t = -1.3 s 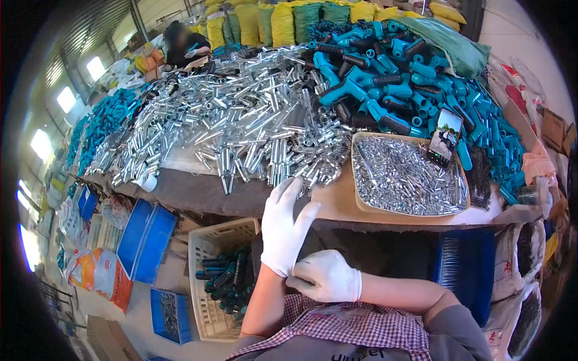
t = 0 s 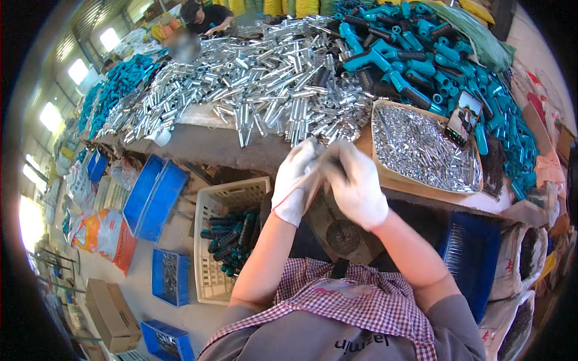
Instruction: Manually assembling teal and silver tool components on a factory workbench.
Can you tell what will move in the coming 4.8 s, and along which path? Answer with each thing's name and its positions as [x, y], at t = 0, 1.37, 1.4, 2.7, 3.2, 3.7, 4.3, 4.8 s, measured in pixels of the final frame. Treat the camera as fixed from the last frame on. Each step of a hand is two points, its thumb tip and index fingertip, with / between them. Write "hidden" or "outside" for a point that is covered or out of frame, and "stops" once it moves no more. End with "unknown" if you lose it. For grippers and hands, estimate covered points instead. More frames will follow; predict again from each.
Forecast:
silver slotted metal tube: hidden hidden hidden hidden hidden [237, 144] [231, 131] [334, 226]
short silver metal cylinder: hidden hidden hidden hidden hidden hidden [239, 119] [359, 227]
left hand: [294, 146]/[304, 140] [266, 97]/[289, 99] [277, 97]/[291, 96] [256, 125]/[257, 119] [244, 126]/[230, 118] [242, 136]/[233, 128] [233, 136]/[233, 129] [316, 225]/[325, 215]
right hand: [310, 176]/[312, 170] [297, 163]/[300, 154] [288, 168]/[290, 160] [352, 330]/[324, 292] [303, 155]/[300, 152] [250, 112]/[250, 112] [249, 123]/[252, 116] [363, 230]/[356, 215]

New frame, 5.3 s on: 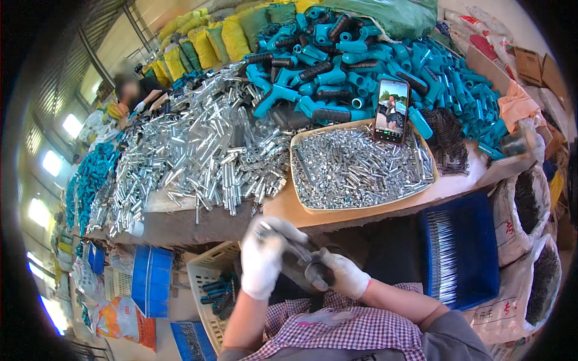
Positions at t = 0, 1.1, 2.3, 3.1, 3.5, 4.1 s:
silver slotted metal tube: [268, 233] [290, 232] [317, 275] [347, 276] [343, 279] [327, 275]
short silver metal cylinder: [303, 253] [328, 247] [339, 275] [362, 275] [358, 274] [337, 266]
left hand: [286, 230]/[286, 224] [301, 231]/[297, 225] [315, 280]/[316, 263] [345, 292]/[355, 267] [338, 286]/[340, 272] [324, 282]/[325, 269]
right hand: [320, 254]/[304, 265] [337, 234]/[318, 233] [347, 267]/[336, 268] [366, 263]/[354, 259] [428, 262]/[426, 259] [439, 295]/[437, 287]

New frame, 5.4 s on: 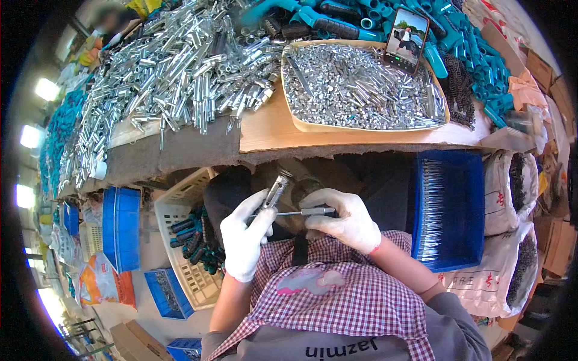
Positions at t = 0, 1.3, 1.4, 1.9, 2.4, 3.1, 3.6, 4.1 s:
silver slotted metal tube: [273, 196] [298, 230] [291, 233] [294, 232] [297, 233] [298, 232] [288, 223] [266, 210]
steel plunger with thin rod: [312, 212] [349, 201] [338, 204] [345, 204] [343, 210] [331, 214] [313, 208] hidden
left hand: [268, 208]/[267, 193] [301, 244]/[294, 221] [298, 245]/[288, 220] [293, 246]/[289, 224] [303, 250]/[295, 226] [302, 245]/[299, 224] [293, 236]/[286, 215] [266, 222]/[260, 208]
right hand: [311, 222]/[304, 208] [346, 210]/[344, 202] [339, 213]/[338, 203] [339, 215]/[338, 204] [337, 222]/[334, 211] [337, 203]/[311, 206] [331, 169]/[308, 158] [350, 7]/[346, 9]

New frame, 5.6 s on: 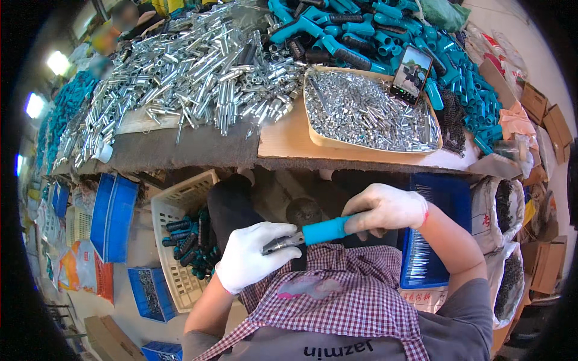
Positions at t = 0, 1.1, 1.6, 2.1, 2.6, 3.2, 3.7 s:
teal plastic sleeve housing: [329, 230] [316, 251] [327, 220] [306, 232] [296, 243] [306, 234] [319, 217]
left hand: [298, 254]/[291, 231] [329, 266]/[328, 230] [323, 244]/[317, 213] [305, 248]/[300, 223] [307, 251]/[304, 229] [308, 248]/[309, 220] [315, 238]/[308, 211]
right hand: [347, 227]/[346, 225] [325, 249]/[314, 232] [369, 126]/[374, 124] [337, 214]/[333, 209] [316, 240]/[316, 233] [316, 229]/[323, 219] [349, 118]/[352, 115]

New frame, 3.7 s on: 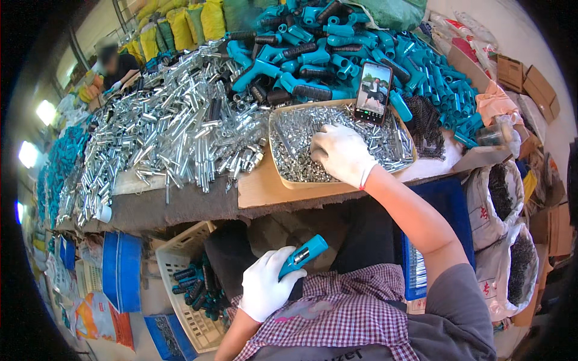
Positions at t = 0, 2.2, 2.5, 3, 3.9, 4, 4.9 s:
silver slotted metal tube: hidden [270, 270] [260, 275] [250, 274] [232, 272] [231, 271] [226, 269]
teal plastic sleeve housing: [303, 255] [274, 228] [263, 227] [250, 229] [228, 228] [225, 226] [215, 226]
black and teal grip handle: [280, 96] [280, 96] [280, 96] [280, 96] [280, 96] [280, 96] [256, 79]
left hand: [303, 274]/[292, 252] [274, 253]/[265, 231] [263, 249]/[261, 231] [255, 251]/[244, 233] [227, 246]/[231, 229] [225, 244]/[231, 227] [206, 238]/[223, 228]
right hand: [316, 155]/[319, 151] [317, 177]/[314, 176] [278, 235]/[284, 230] [256, 240]/[260, 230] [222, 237]/[233, 219] [216, 236]/[228, 217] [264, 98]/[273, 88]

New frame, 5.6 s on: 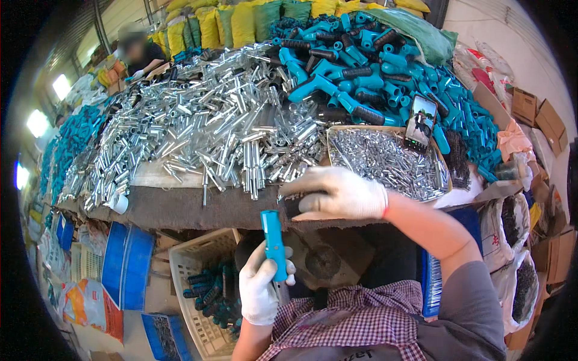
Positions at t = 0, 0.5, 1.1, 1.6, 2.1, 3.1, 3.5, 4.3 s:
silver slotted metal tube: [282, 292] [314, 313] hidden hidden hidden hidden hidden hidden
teal plastic sleeve housing: [274, 245] [326, 275] [336, 277] [340, 276] [334, 280] [343, 275] [332, 278] hidden
black and teal grip handle: [294, 206] [345, 230] [364, 260] [361, 261] [356, 265] [365, 260] [353, 262] [325, 258]
black coil spring: hidden hidden hidden hidden hidden [453, 173] [468, 179] [336, 237]
left hand: [269, 260]/[274, 242] [317, 280]/[328, 270] [355, 276]/[342, 248] [354, 274]/[348, 248] [348, 278]/[345, 251] [360, 277]/[352, 248] [353, 279]/[342, 253] [331, 273]/[318, 247]
right hand: [304, 206]/[287, 187] [343, 227]/[326, 208] [373, 265]/[367, 242] [451, 187]/[453, 180] [446, 192]/[448, 184] [454, 169]/[456, 166] [475, 170]/[471, 167] [362, 118]/[367, 105]

